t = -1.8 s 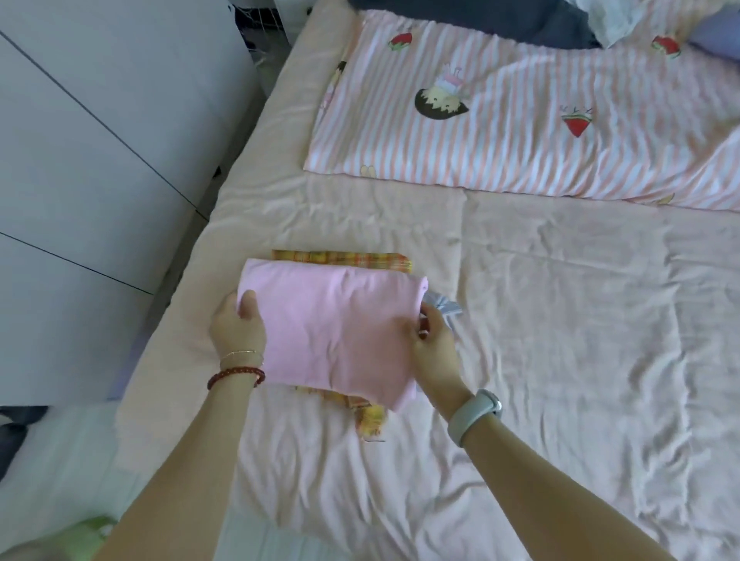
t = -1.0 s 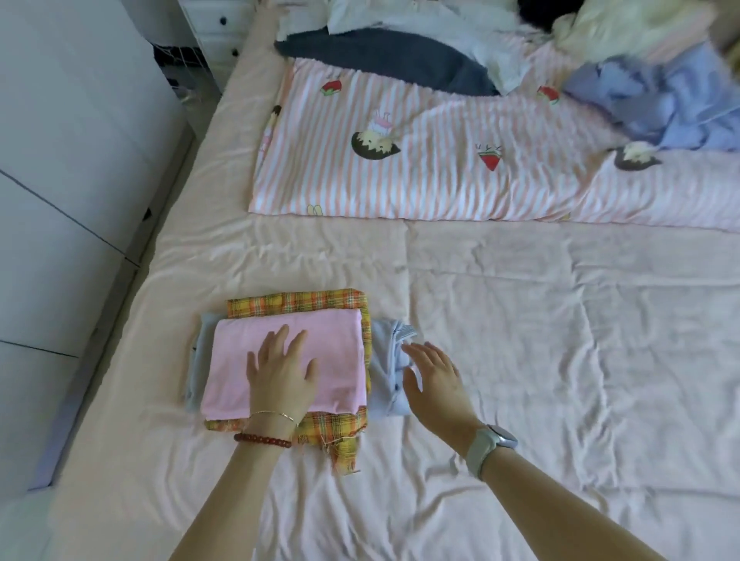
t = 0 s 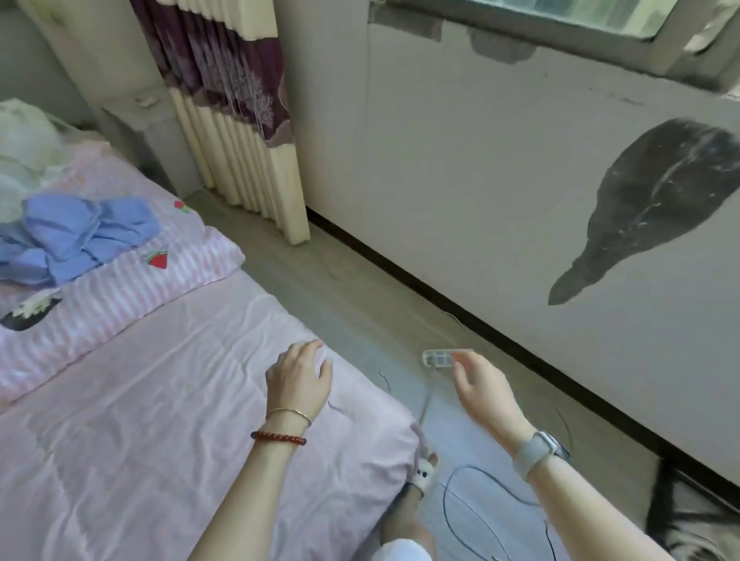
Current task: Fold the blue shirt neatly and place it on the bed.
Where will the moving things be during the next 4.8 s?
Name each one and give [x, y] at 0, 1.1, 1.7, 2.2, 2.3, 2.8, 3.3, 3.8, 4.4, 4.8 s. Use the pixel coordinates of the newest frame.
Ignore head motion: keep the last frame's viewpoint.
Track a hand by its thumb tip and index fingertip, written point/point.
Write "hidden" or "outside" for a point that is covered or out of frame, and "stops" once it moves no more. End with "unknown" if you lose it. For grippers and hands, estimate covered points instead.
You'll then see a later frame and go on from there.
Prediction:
blue button-up shirt: [72, 235] [72, 235] [72, 235] [72, 235] [72, 239] [69, 236] [79, 245] [124, 298] [109, 277] [130, 287]
left hand: [324, 355]/[318, 337] [286, 130]/[277, 129] [145, 165]/[133, 172] [86, 218]/[86, 237] [85, 222]/[94, 222] [94, 230]/[99, 224] [157, 315]/[150, 303] [204, 316]/[210, 335] [150, 269]/[108, 289] [112, 307]/[121, 295]
right hand: [457, 363]/[448, 353] [338, 116]/[328, 118] [184, 129]/[176, 136] [76, 181]/[56, 181] [59, 191]/[29, 187] [99, 213]/[98, 201] [68, 244]/[49, 259] [115, 258]/[75, 268] [111, 257]/[110, 266] [80, 250]/[78, 260]

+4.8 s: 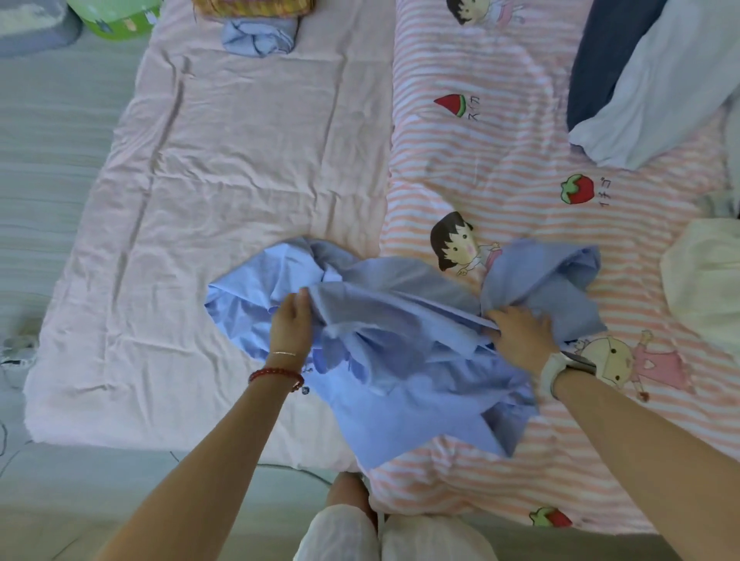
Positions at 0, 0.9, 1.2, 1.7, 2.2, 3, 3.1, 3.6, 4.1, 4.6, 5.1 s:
blue button-up shirt: [405, 335] [402, 340] [383, 330] [201, 139] [34, 140] [70, 85] [106, 86] [67, 108] outside hidden [227, 196]
left hand: [303, 292]/[313, 311] [414, 315]/[414, 312] [349, 222]/[357, 227] outside unknown
right hand: [493, 326]/[489, 315] [489, 357]/[498, 370] [483, 244]/[478, 239] outside unknown

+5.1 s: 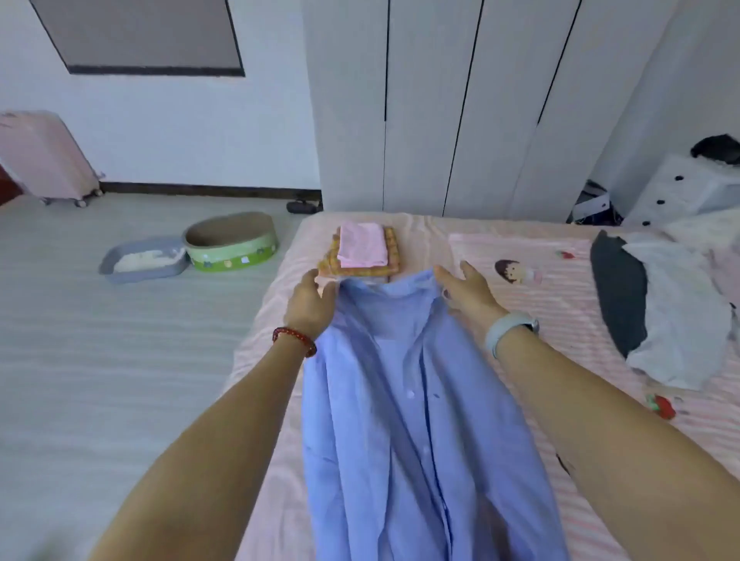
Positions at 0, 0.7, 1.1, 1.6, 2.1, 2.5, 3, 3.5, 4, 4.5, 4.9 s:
blue button-up shirt: [416, 434] [407, 504] [397, 511] [391, 509] [385, 502] [384, 510] [390, 518] [388, 518] [396, 520] [387, 521] [384, 515]
left hand: [331, 281]/[319, 273] outside outside outside outside outside outside outside outside outside outside
right hand: [437, 268]/[449, 265] outside outside outside outside outside outside outside outside outside outside

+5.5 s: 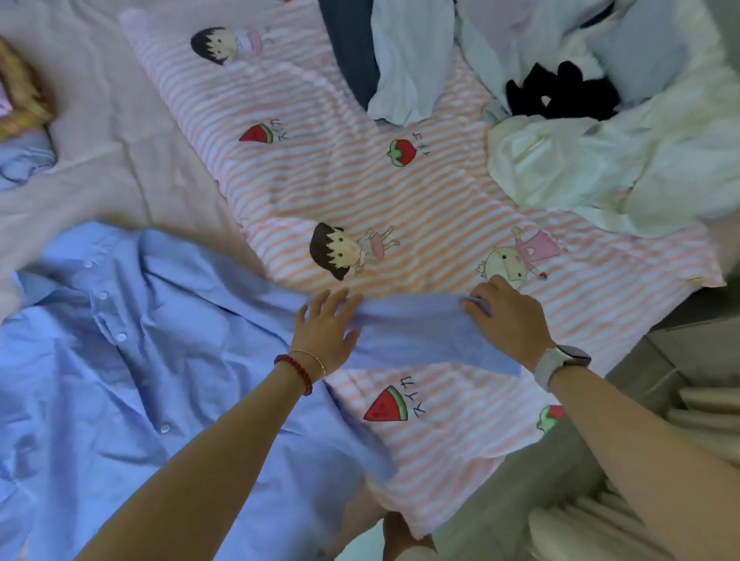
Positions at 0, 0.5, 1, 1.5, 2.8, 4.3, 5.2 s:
blue button-up shirt: [162, 399] [210, 292] [215, 286] [213, 302] [168, 365] [166, 352] [171, 379]
left hand: [355, 325]/[357, 288] [379, 201]/[376, 186] [347, 199]/[341, 210] [354, 208]/[345, 188] [34, 261]/[32, 270] outside/[5, 284] [126, 367]/[130, 361]
right hand: [467, 299]/[477, 304] [518, 182]/[515, 169] [447, 217]/[445, 219] [468, 220]/[472, 214] [116, 247]/[149, 223] [184, 205]/[192, 202] [150, 360]/[156, 335]

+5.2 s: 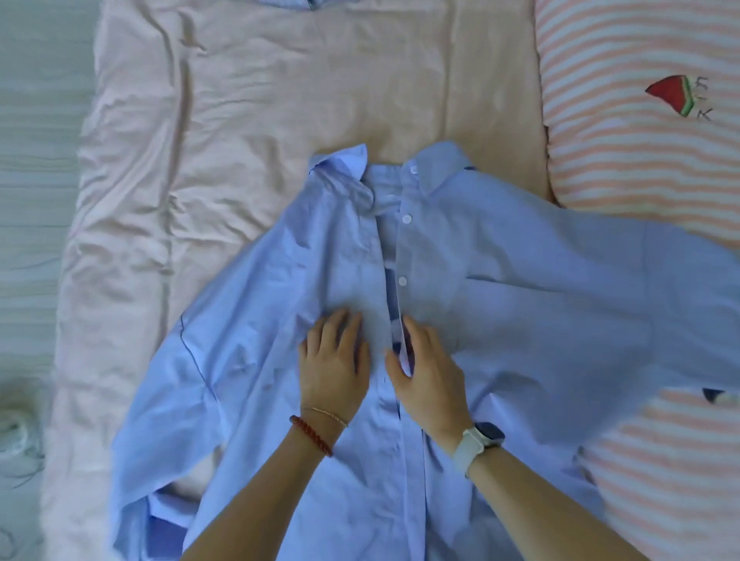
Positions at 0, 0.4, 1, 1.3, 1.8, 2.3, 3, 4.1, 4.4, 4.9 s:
blue button-up shirt: [405, 387] [396, 400] [391, 420] [392, 424] [393, 422] [405, 461] [436, 524] [427, 493] [420, 484] [343, 496]
left hand: [362, 342]/[355, 323] [371, 359]/[362, 315] outside outside outside outside outside outside/[388, 553] outside/[132, 535] [91, 447]/[65, 479]
right hand: [388, 346]/[402, 313] [385, 472]/[385, 421] outside outside outside outside outside outside outside/[364, 520] [150, 540]/[159, 517]

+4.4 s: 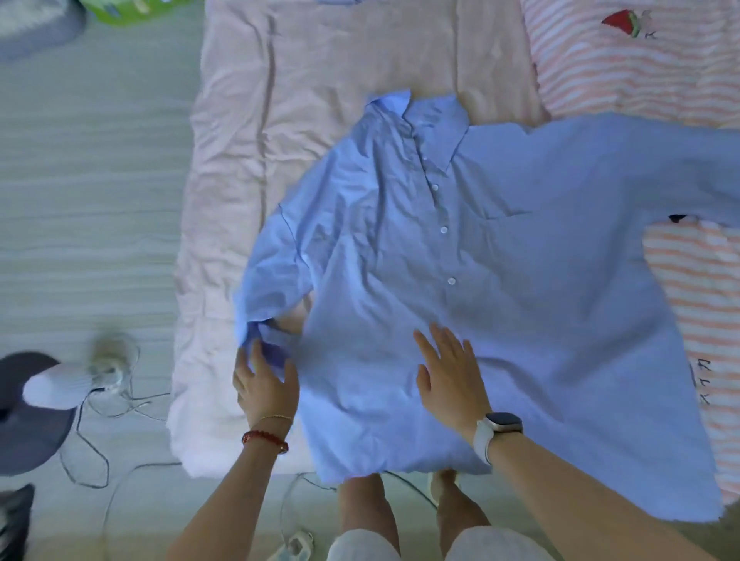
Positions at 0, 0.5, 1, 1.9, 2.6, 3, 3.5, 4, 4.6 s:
blue button-up shirt: [457, 301] [405, 272] [384, 261] [364, 258] [378, 257] [419, 273] [432, 265] [453, 276] [459, 284]
left hand: [290, 362]/[254, 339] [221, 289]/[209, 300] [222, 298]/[228, 288] [103, 268]/[88, 286] [207, 326]/[218, 321] [232, 263]/[231, 245] [278, 190]/[286, 201] [354, 166]/[322, 175] [374, 220]/[364, 194]
right hand: [421, 360]/[417, 325] [268, 339]/[271, 328] [257, 276]/[248, 289] [218, 251]/[216, 247] [265, 242]/[263, 253] [293, 326]/[296, 329] [400, 291]/[385, 284] [539, 258]/[530, 251] [606, 271]/[611, 268]

